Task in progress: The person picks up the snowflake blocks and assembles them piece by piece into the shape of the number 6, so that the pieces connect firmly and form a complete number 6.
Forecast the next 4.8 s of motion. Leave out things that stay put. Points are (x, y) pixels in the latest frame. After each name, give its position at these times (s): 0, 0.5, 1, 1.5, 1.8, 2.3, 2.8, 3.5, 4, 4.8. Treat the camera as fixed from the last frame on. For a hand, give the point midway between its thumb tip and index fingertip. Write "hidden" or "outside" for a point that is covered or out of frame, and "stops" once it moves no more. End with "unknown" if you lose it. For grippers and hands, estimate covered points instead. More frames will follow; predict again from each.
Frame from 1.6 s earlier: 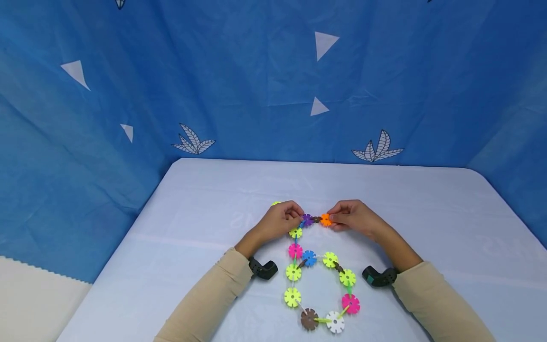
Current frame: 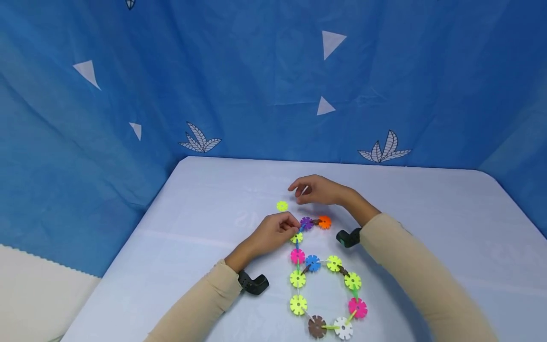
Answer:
yellow-green snowflake block: (282, 206) (286, 204) (323, 200) (344, 217) (340, 220) (337, 222) (336, 223) (336, 225) (339, 227) (346, 228)
left hand: (298, 231) (298, 232) (299, 231) (298, 227) (298, 220) (304, 220) (304, 222) (307, 222) (309, 223) (315, 221)
right hand: (293, 199) (285, 207) (321, 204) (347, 217) (343, 222) (339, 223) (339, 225) (339, 231) (342, 235) (345, 235)

